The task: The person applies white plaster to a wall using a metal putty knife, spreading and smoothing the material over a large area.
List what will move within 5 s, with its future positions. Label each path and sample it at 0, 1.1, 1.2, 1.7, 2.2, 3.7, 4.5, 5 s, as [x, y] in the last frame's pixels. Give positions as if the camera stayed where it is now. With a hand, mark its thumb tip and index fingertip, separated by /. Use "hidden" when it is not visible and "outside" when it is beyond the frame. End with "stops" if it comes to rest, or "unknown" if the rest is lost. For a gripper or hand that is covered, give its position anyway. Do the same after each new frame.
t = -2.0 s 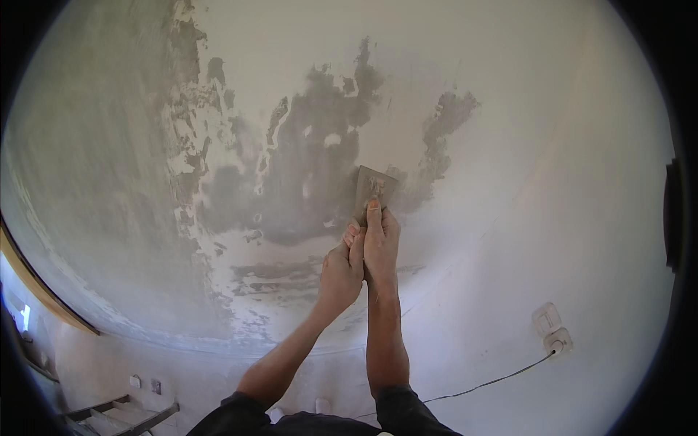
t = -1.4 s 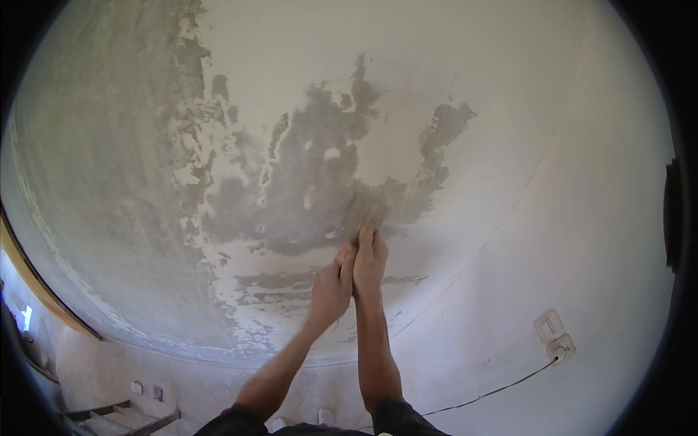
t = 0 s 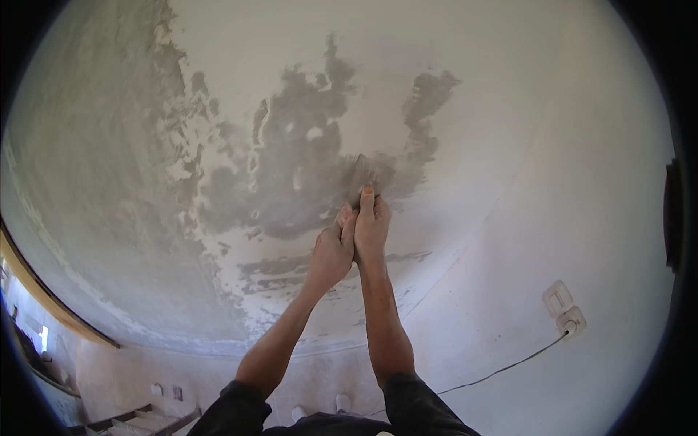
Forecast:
metal putty knife: [368, 186] [370, 194] [384, 156] [370, 194] [366, 203] [368, 178] [364, 207] [358, 196]
left hand: [351, 219]/[350, 238] [353, 225]/[351, 244] [363, 193]/[362, 215] [356, 227]/[359, 244] [358, 235]/[366, 246] [356, 215]/[367, 224] [354, 234]/[361, 243] [347, 230]/[355, 236]
right hand: [368, 186]/[357, 202] [371, 193]/[363, 205] [384, 157]/[368, 175] [371, 194]/[361, 209] [369, 202]/[358, 220] [371, 178]/[361, 200] [366, 204]/[356, 220] [361, 196]/[349, 216]

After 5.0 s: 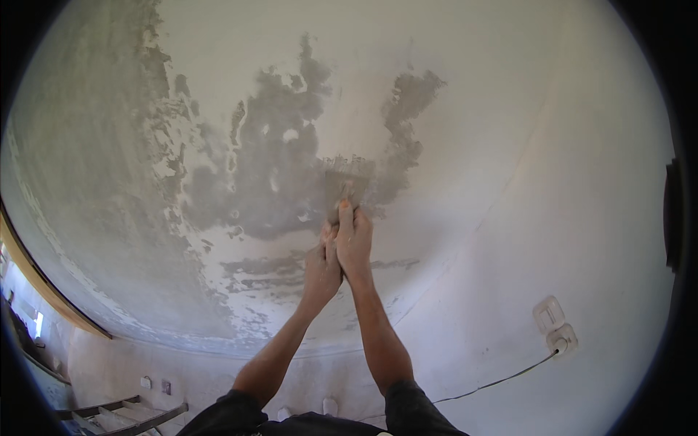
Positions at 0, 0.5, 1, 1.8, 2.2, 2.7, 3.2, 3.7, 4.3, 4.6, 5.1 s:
metal putty knife: [345, 199] [341, 189] [357, 108] [339, 204] [349, 187] [349, 187] [350, 190] [357, 171] [353, 191] [377, 132] [360, 173]
left hand: [331, 233]/[341, 240] [325, 228]/[336, 247] [334, 151]/[344, 182] [321, 230]/[322, 249] [328, 221]/[327, 242] [331, 221]/[330, 240] [332, 223]/[334, 244] [337, 204]/[345, 212] [337, 228]/[339, 240] [356, 164]/[365, 179] [343, 214]/[347, 230]
right hand: [346, 200]/[334, 220] [339, 191]/[330, 214] [358, 110]/[341, 143] [342, 202]/[325, 223] [353, 186]/[338, 205] [351, 186]/[337, 205] [351, 189]/[337, 208] [361, 169]/[349, 190] [354, 189]/[338, 203] [380, 138]/[361, 157] [362, 173]/[347, 194]

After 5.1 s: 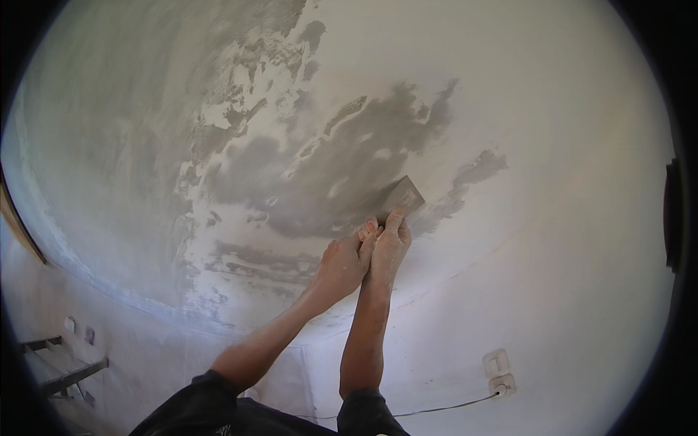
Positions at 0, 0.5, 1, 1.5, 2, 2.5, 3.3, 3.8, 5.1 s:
metal putty knife: [399, 204] [396, 200] [422, 175] [413, 186] [388, 211] [369, 198] [342, 182] [370, 183] [349, 277]
left hand: [372, 236]/[362, 249] [370, 227]/[360, 246] [390, 204]/[380, 214] [381, 213]/[375, 222] [363, 228]/[346, 243] [338, 211]/[317, 214] [310, 204]/[276, 219] [330, 193]/[296, 204] [318, 310]/[312, 299]
right hand: [403, 205]/[380, 218] [399, 199]/[377, 211] [425, 177]/[397, 187] [416, 184]/[390, 192] [392, 212]/[370, 221] [370, 202]/[344, 209] [339, 186]/[310, 193] [374, 189]/[346, 190] [347, 284]/[331, 280]

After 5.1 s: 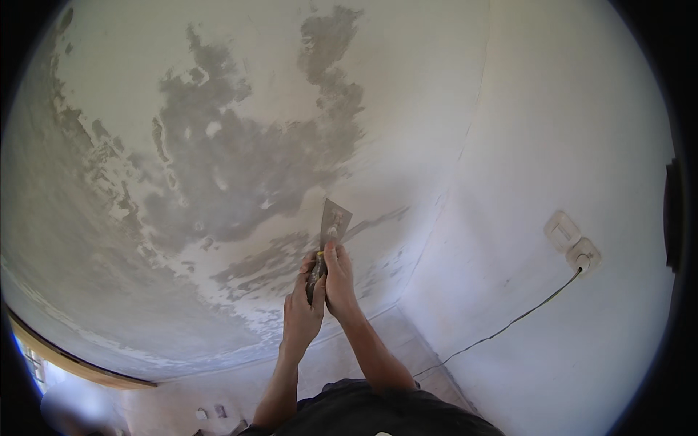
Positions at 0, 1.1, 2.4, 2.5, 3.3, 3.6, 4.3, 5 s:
metal putty knife: [332, 232] [332, 209] [377, 162] [381, 161] [361, 169] [364, 166] [383, 154] [348, 184]
left hand: [320, 282]/[312, 274] [267, 266]/[268, 256] [252, 295]/[255, 286] [255, 295]/[256, 286] [254, 290]/[256, 280] stops
right hand: [330, 242]/[318, 246] [318, 240]/[335, 222] [352, 198]/[377, 186] [354, 198]/[379, 187] [351, 194]/[375, 178] [350, 194]/[376, 177] [362, 185]/[387, 174] [329, 212]/[355, 195]

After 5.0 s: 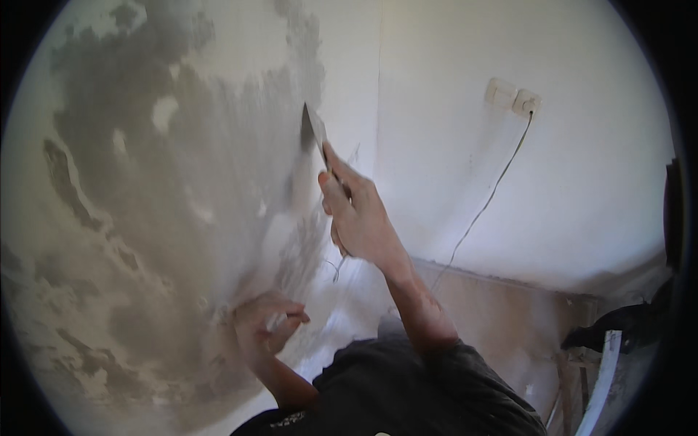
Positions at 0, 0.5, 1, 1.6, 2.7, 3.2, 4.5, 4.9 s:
metal putty knife: [321, 136] [311, 156] [334, 124] [310, 165] [323, 166] [328, 158] [315, 143] [323, 118]
right hand: [324, 176]/[330, 147] [317, 190]/[325, 158] [326, 165]/[336, 138] [320, 203]/[325, 177] [327, 203]/[330, 181] [326, 200]/[331, 176] [318, 187]/[324, 156] [320, 165]/[330, 138]

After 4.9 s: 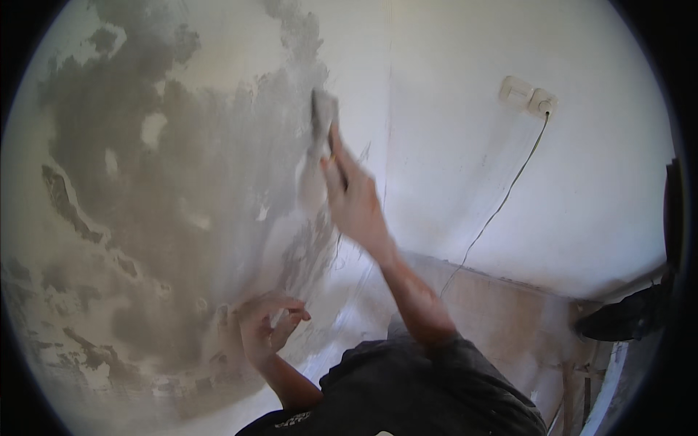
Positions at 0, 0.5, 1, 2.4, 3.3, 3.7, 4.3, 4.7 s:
metal putty knife: [328, 119] [343, 104] [347, 174] [333, 239] [336, 207] [333, 223] [333, 242] [339, 237]
left hand: [298, 311]/[296, 304] [300, 313]/[299, 305] [301, 310]/[299, 303] [296, 294]/[287, 281] [286, 287]/[271, 281] [287, 285]/[263, 269] [288, 301]/[265, 283] [280, 309]/[261, 291]
right hand: [325, 167]/[336, 139] [335, 155]/[346, 129] [343, 201]/[349, 181] [341, 264]/[340, 241] [343, 237]/[342, 213] [340, 251]/[340, 225] [340, 268]/[339, 247] [343, 263]/[344, 239]

